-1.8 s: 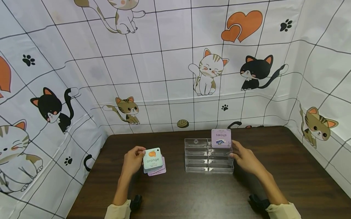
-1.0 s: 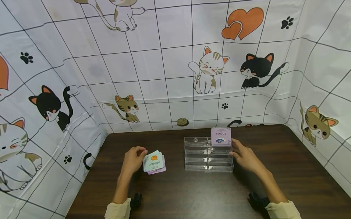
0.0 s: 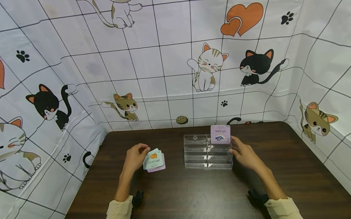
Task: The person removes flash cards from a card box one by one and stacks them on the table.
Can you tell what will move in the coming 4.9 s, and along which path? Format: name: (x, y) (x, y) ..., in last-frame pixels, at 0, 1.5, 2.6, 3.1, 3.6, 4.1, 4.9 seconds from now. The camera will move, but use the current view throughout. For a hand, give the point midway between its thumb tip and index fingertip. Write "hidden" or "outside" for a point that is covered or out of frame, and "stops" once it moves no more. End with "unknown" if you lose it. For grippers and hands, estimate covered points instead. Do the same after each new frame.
left hand: (150, 148) (156, 144) (167, 140) (172, 139) (176, 138) (179, 137) (191, 134)

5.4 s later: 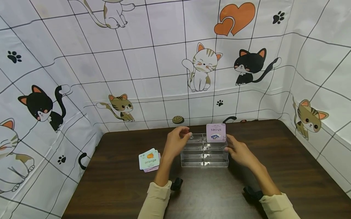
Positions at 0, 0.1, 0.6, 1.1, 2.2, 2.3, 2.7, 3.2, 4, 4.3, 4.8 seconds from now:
purple flash card reading "shoes": (216, 133) (216, 133) (216, 133) (216, 133) (216, 133) (216, 133) (216, 133) (216, 133) (214, 134) (211, 129) (210, 128)
left hand: (192, 131) (193, 131) (195, 129) (198, 128) (205, 129) (206, 129) (209, 126) (211, 126) (211, 126) (206, 123) (204, 121)

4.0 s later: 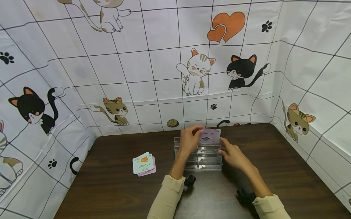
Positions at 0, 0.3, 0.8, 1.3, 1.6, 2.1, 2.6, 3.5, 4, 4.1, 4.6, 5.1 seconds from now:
purple flash card reading "shoes": (208, 137) (205, 131) (204, 131) (202, 131) (200, 132) (195, 132) (189, 134) (174, 137) (172, 138) (171, 138) (168, 139) (164, 141)
left hand: (205, 129) (200, 125) (198, 124) (196, 125) (194, 125) (190, 126) (183, 127) (169, 130) (166, 131) (165, 131) (162, 132) (158, 133)

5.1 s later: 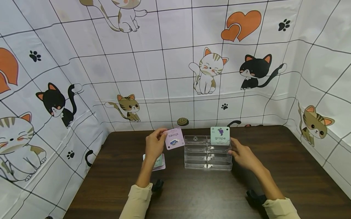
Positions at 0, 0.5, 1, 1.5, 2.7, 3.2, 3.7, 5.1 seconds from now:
purple flash card reading "shoes": (174, 139) (169, 140) (164, 142) (162, 143) (152, 148) (149, 149) (148, 150) (151, 153)
left hand: (168, 131) (163, 133) (159, 135) (157, 136) (149, 140) (145, 140) (144, 141) (147, 144)

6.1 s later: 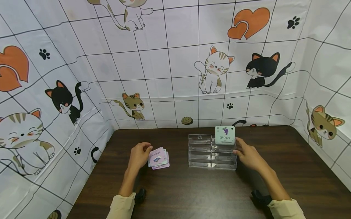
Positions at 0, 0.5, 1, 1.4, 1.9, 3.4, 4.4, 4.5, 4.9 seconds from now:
left hand: (153, 146) (153, 144) (162, 141) (169, 139) (178, 137) (198, 131) (210, 129) (211, 129) (215, 128)

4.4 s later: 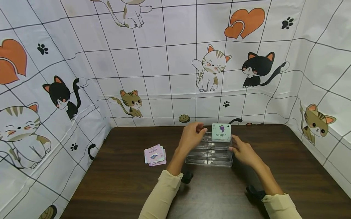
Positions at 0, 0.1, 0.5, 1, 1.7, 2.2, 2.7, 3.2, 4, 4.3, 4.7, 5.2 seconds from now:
mint flash card reading "grape": (221, 133) (221, 133) (221, 133) (221, 133) (221, 132) (220, 132) (220, 129) (218, 127) (214, 129) (211, 131) (206, 131) (201, 132)
left hand: (207, 127) (208, 126) (211, 126) (213, 125) (215, 123) (216, 125) (215, 123) (213, 121) (208, 122) (206, 124) (201, 124) (195, 126)

